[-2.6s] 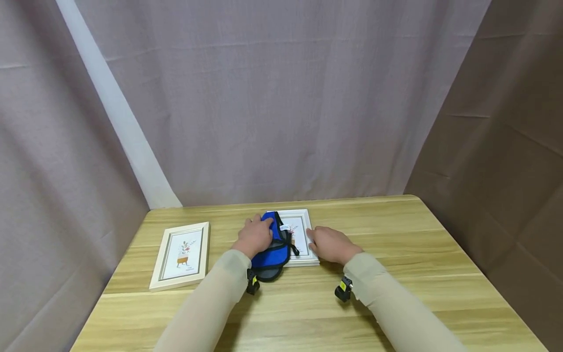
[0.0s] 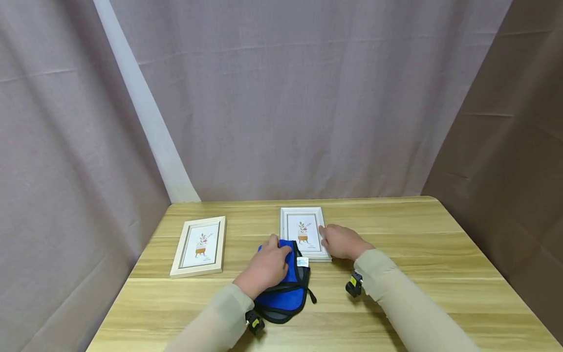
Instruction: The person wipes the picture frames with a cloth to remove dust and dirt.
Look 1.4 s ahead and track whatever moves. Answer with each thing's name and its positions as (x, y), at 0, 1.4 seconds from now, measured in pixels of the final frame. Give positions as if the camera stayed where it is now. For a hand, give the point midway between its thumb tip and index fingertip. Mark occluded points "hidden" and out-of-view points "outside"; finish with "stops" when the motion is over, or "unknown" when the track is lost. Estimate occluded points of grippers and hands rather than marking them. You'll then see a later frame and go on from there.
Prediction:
blue cleaning cloth with black trim: (283, 281) (298, 281)
left hand: (298, 254) (315, 255)

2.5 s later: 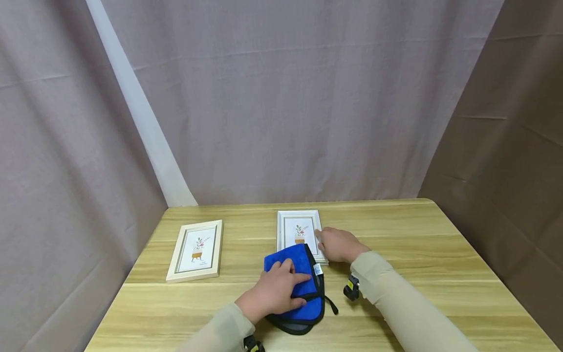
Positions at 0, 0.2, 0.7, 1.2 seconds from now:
blue cleaning cloth with black trim: (296, 286) (297, 290) (300, 301) (301, 305)
left hand: (319, 290) (320, 294) (324, 305) (326, 308)

